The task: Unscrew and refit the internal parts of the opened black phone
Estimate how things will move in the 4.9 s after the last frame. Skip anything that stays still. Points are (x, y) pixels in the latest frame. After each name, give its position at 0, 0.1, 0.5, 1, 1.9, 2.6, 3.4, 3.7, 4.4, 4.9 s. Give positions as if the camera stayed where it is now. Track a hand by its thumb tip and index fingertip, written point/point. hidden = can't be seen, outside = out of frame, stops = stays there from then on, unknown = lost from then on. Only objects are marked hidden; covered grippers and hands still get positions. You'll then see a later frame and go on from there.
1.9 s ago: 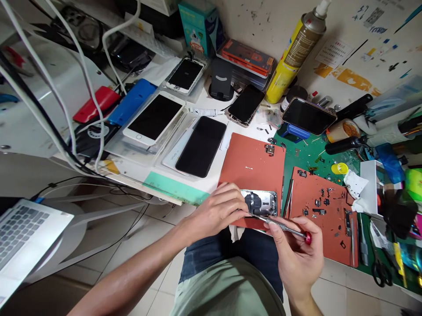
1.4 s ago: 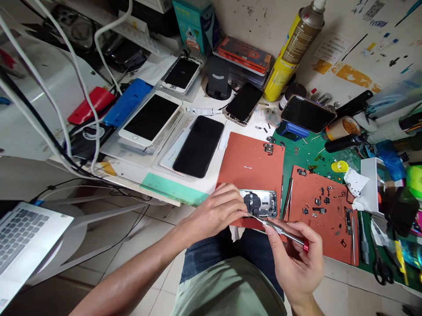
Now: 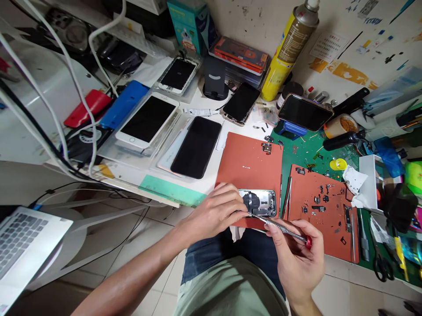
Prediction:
silver precision screwdriver with red cap: (284, 229) (283, 229) (282, 228) (281, 225) (301, 237) (290, 221) (290, 221) (291, 220) stops
left hand: (248, 213)/(247, 214) (247, 213)/(247, 214) (245, 213)/(248, 214) (243, 210)/(248, 214) (245, 213)/(255, 197) (249, 214)/(268, 196) (248, 215)/(260, 197) stops
right hand: (272, 229)/(292, 223) (271, 229)/(291, 223) (270, 229)/(289, 223) (273, 223)/(290, 220) (286, 228)/(312, 237) (277, 212)/(293, 215) stops

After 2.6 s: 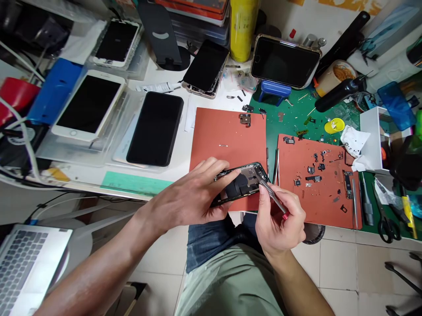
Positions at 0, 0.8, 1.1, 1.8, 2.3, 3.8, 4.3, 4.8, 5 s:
left hand: (228, 198)/(248, 173) (228, 199)/(239, 177) (229, 200)/(244, 176) (233, 199)/(242, 179) (232, 200)/(244, 177) (226, 197)/(244, 179) (226, 195)/(238, 186) stops
right hand: (261, 190)/(275, 191) (262, 190)/(277, 192) (263, 190)/(278, 192) (263, 188)/(277, 189) (263, 187)/(277, 189) (259, 187)/(266, 191) (267, 186)/(268, 188) (265, 187)/(269, 184) (265, 187)/(270, 184)

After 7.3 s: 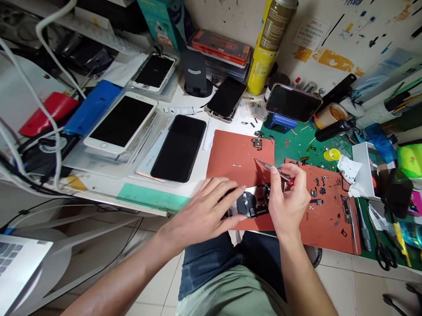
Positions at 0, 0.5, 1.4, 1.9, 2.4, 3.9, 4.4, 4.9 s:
silver precision screwdriver with red cap: (276, 171) (283, 190) (276, 222) (277, 229) (286, 231) (283, 218) (282, 216) (281, 221)
left hand: (242, 214)/(245, 191) (229, 198)/(235, 189) (238, 210)/(239, 215) (238, 211)/(240, 214) (243, 231)/(245, 200) (238, 217)/(257, 200) (237, 217)/(253, 203) (240, 216)/(252, 204)
right hand: (275, 171)/(281, 168) (283, 186)/(288, 183) (278, 218)/(283, 212) (270, 231)/(280, 223) (281, 228)/(289, 222) (275, 214)/(283, 211) (275, 214)/(282, 210) (271, 211)/(276, 212)

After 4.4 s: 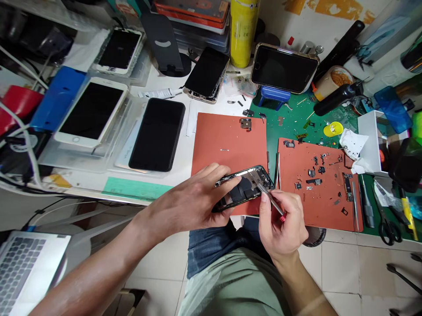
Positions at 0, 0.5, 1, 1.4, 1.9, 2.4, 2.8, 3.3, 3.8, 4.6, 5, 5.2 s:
opened black phone chassis: (243, 187) (243, 188) (243, 187) (243, 187) (243, 188) (241, 189) (235, 189) (235, 191) (236, 190) (239, 189) stops
silver precision screwdriver with red cap: (271, 199) (270, 204) (270, 200) (271, 201) (269, 199) (268, 167) (257, 150) (270, 169) (263, 202) (274, 214) (273, 212) (272, 211)
left hand: (225, 203)/(242, 188) (228, 202)/(240, 189) (231, 204)/(241, 188) (232, 205)/(240, 188) (233, 204)/(240, 189) (232, 203)/(239, 184) (228, 200)/(231, 177) (216, 189)/(220, 179) (222, 200)/(222, 202) (224, 200)/(229, 204) stops
right hand: (265, 198)/(269, 193) (261, 195)/(264, 196) (265, 193)/(271, 188) (266, 193)/(275, 185) (262, 192)/(270, 185) (266, 168)/(274, 158) (254, 147)/(261, 141) (266, 163)/(276, 160) (267, 198)/(273, 189) (268, 209)/(278, 201) (269, 212)/(276, 201) (269, 212)/(276, 201)

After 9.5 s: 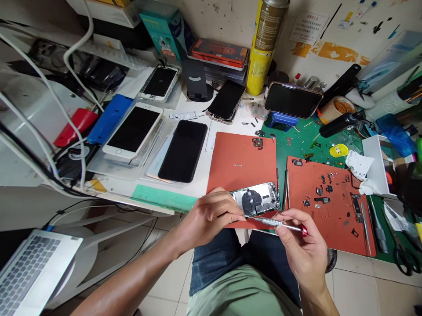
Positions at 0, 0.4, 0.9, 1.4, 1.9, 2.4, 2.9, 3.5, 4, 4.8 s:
silver precision screwdriver with red cap: (279, 224) (278, 224) (276, 223) (279, 228) (280, 228) (288, 220) (278, 224) (275, 222) (274, 221) (274, 218)
left hand: (240, 211)/(242, 221) (241, 212)/(242, 221) (240, 212)/(242, 220) (238, 212)/(241, 220) (243, 218)/(243, 220) (238, 224)/(245, 197) (248, 222)/(245, 207) (250, 222)/(245, 209) (249, 223)/(243, 211) (250, 222)/(249, 208)
right hand: (280, 226)/(283, 214) (279, 224)/(282, 215) (277, 226)/(280, 216) (277, 232)/(282, 221) (279, 230)/(283, 219) (284, 221)/(294, 215) (269, 219)/(276, 213) (268, 219)/(273, 211) (267, 218)/(272, 211) (268, 215)/(270, 209)

